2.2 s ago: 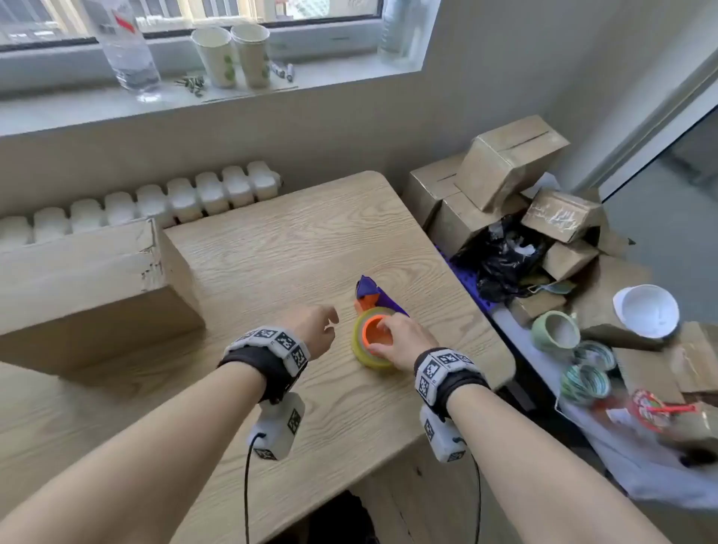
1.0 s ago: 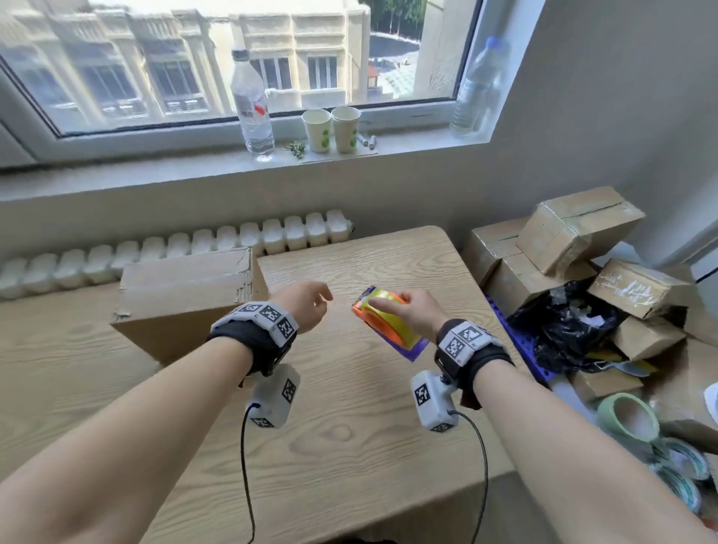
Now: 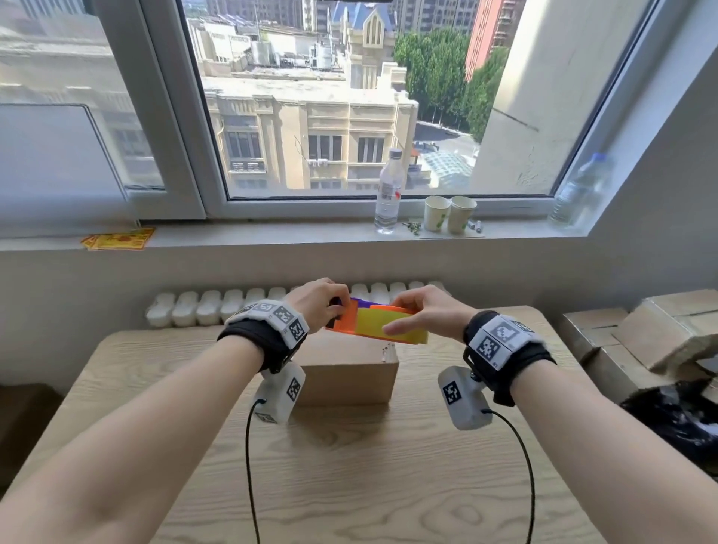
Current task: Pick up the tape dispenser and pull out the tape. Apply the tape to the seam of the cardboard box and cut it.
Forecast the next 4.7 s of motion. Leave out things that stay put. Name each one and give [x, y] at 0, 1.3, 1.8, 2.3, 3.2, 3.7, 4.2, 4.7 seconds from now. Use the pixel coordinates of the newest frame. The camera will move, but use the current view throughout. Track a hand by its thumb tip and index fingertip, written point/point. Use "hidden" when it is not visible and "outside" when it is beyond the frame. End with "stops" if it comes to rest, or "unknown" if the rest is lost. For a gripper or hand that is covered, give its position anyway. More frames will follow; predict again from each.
orange and purple tape dispenser: [379, 322] [383, 313] [386, 307] [420, 313] [452, 332] [433, 338] [425, 343] [422, 347]
left hand: [344, 306]/[345, 308] [318, 304]/[327, 297] [322, 294]/[319, 294] [317, 292]/[315, 297] [295, 310]/[289, 317] [276, 327]/[273, 332] [270, 332]/[267, 338] [275, 336]/[270, 335]
right hand: [382, 330]/[386, 322] [382, 298]/[391, 305] [383, 292]/[391, 304] [401, 292]/[417, 303] [425, 308]/[450, 311] [398, 318]/[431, 319] [394, 324]/[421, 327] [393, 330]/[417, 334]

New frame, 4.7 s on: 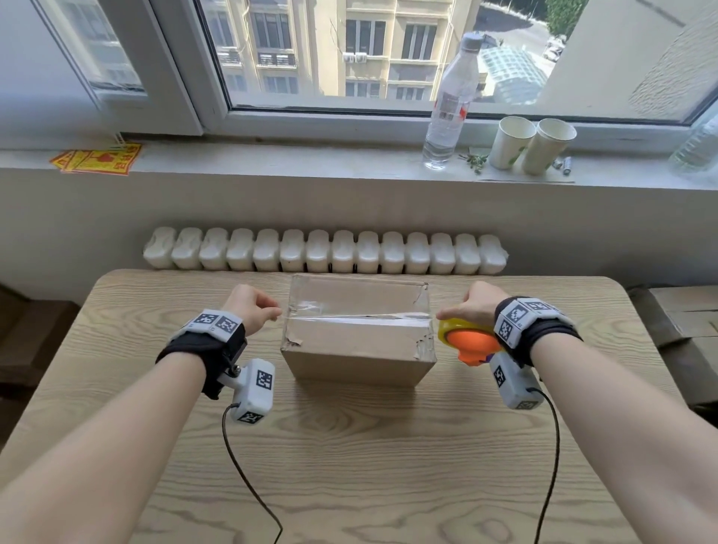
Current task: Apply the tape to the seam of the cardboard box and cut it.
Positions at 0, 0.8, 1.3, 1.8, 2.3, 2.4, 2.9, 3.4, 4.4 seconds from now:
orange and purple tape dispenser: [470, 341] [479, 382] [477, 391] [476, 398] [476, 400] [475, 399] [474, 400] [473, 400] [491, 412]
left hand: [282, 306]/[277, 302] [287, 359]/[285, 355] [287, 346]/[279, 353] [320, 383]/[310, 340] [340, 383]/[326, 342] [349, 389]/[335, 343] [415, 417]/[393, 354] [447, 417]/[427, 353] [445, 416]/[449, 359]
right hand: [433, 314]/[466, 321] [439, 351]/[472, 356] [439, 355]/[474, 370] [440, 359]/[473, 374] [443, 359]/[476, 377] [441, 359]/[474, 377] [442, 360]/[475, 379] [441, 359]/[472, 380] [472, 367]/[473, 379]

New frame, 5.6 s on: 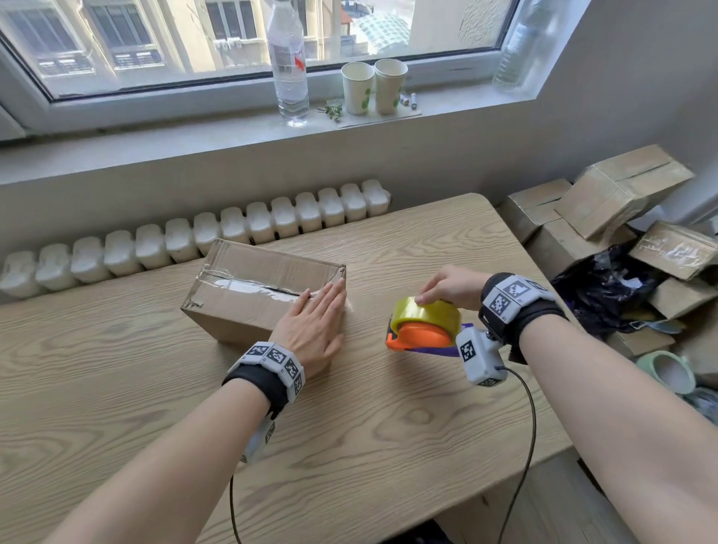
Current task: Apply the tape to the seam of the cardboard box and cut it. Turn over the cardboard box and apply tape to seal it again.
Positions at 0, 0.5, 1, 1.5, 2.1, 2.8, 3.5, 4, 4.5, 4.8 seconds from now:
orange and purple tape dispenser: [424, 329] [430, 332] [440, 336] [430, 318] [412, 304] [412, 275] [415, 299] [412, 292] [367, 284] [353, 280]
brown cardboard box: [265, 295] [265, 295] [265, 295] [265, 295] [265, 295] [265, 295] [269, 285] [292, 278] [303, 284] [303, 284]
left hand: [342, 337]/[344, 292] [345, 323]/[347, 281] [345, 323]/[346, 281] [346, 324]/[345, 280] [341, 327]/[348, 282] [341, 331]/[343, 309] [330, 332]/[339, 291] [278, 339]/[321, 287] [305, 266]/[327, 253] [307, 270]/[309, 270]
right hand: [415, 302]/[418, 305] [410, 297]/[440, 310] [420, 296]/[442, 316] [415, 292]/[452, 295] [406, 290]/[436, 295] [411, 261]/[437, 269] [413, 275]/[440, 288] [409, 266]/[435, 279] [354, 267]/[389, 267] [337, 264]/[379, 260]

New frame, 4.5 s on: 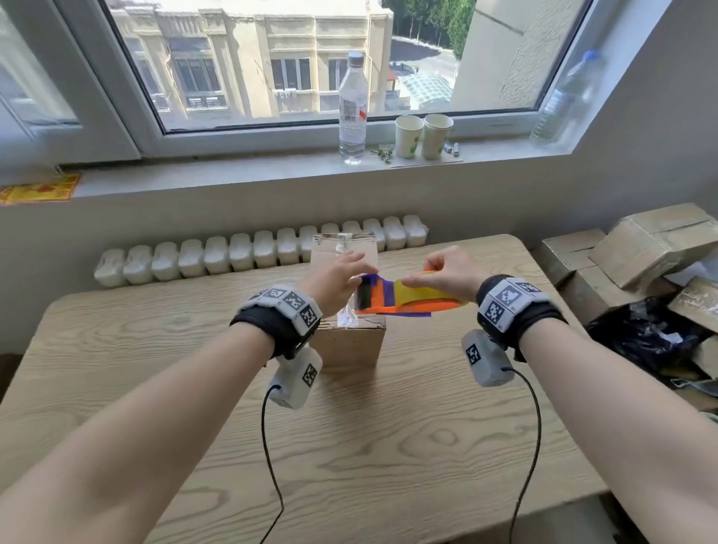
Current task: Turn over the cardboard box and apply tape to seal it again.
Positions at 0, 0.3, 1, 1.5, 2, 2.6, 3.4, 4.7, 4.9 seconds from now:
orange and purple tape dispenser: [409, 296] [398, 291] [421, 288] [458, 299] [436, 343] [425, 343] [429, 341] [470, 352] [469, 354]
left hand: [357, 276]/[376, 267] [359, 279]/[360, 280] [342, 275]/[340, 270] [341, 280]/[341, 279] [313, 318]/[307, 320] [319, 321]/[300, 333] [391, 351]/[391, 312] [388, 362]/[391, 321] [389, 360]/[394, 317]
right hand: [400, 280]/[430, 283] [386, 275]/[422, 274] [408, 263]/[439, 271] [444, 267]/[467, 282] [401, 320]/[430, 306] [396, 321]/[435, 317] [417, 311]/[428, 314] [451, 323]/[492, 335] [454, 326]/[487, 341]

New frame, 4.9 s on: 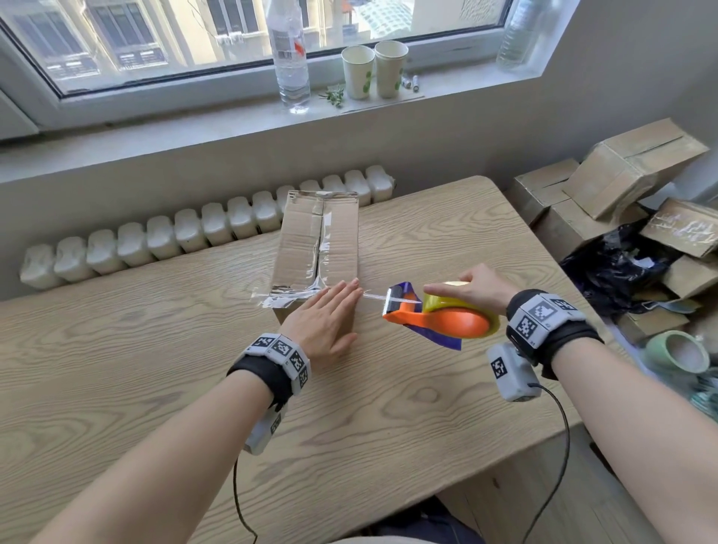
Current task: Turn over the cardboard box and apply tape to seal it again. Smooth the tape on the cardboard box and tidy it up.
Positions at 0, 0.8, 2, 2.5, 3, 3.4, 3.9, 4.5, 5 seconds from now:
orange and purple tape dispenser: [442, 315] [425, 299] [430, 304] [435, 285] [417, 329] [392, 327] [386, 342] [356, 354] [356, 354]
left hand: [359, 333]/[361, 285] [362, 330]/[366, 282] [358, 337]/[366, 284] [358, 338]/[366, 285] [347, 323]/[346, 281] [302, 319]/[290, 281] [293, 317]/[275, 280] [290, 312]/[266, 279] [285, 298]/[281, 281]
right hand: [424, 288]/[460, 298] [421, 294]/[450, 296] [424, 296]/[453, 299] [431, 271]/[464, 282] [406, 318]/[438, 329] [385, 336]/[408, 333] [384, 368]/[402, 363] [348, 330]/[353, 279] [345, 295]/[342, 284]

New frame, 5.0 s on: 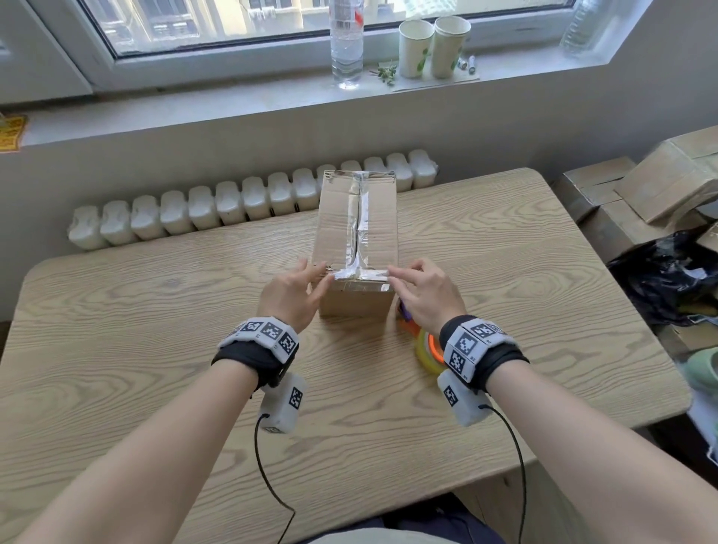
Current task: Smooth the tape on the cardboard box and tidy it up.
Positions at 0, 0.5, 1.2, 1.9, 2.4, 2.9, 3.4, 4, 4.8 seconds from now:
brown cardboard box: [357, 240] [357, 240] [357, 240] [356, 237] [333, 257] [325, 281] [333, 286] [322, 287] [303, 275]
left hand: [331, 277]/[326, 259] [332, 278]/[327, 265] [326, 275]/[325, 275] [317, 277]/[333, 266] [316, 303]/[330, 262] [339, 334]/[330, 244] [319, 325]/[308, 240] [298, 349]/[282, 253] [304, 352]/[246, 275]
right hand: [392, 279]/[387, 268] [381, 285]/[389, 281] [386, 281]/[387, 275] [387, 298]/[353, 266] [360, 299]/[360, 257] [374, 320]/[353, 269] [374, 318]/[369, 253] [362, 308]/[342, 253] [316, 336]/[301, 281]

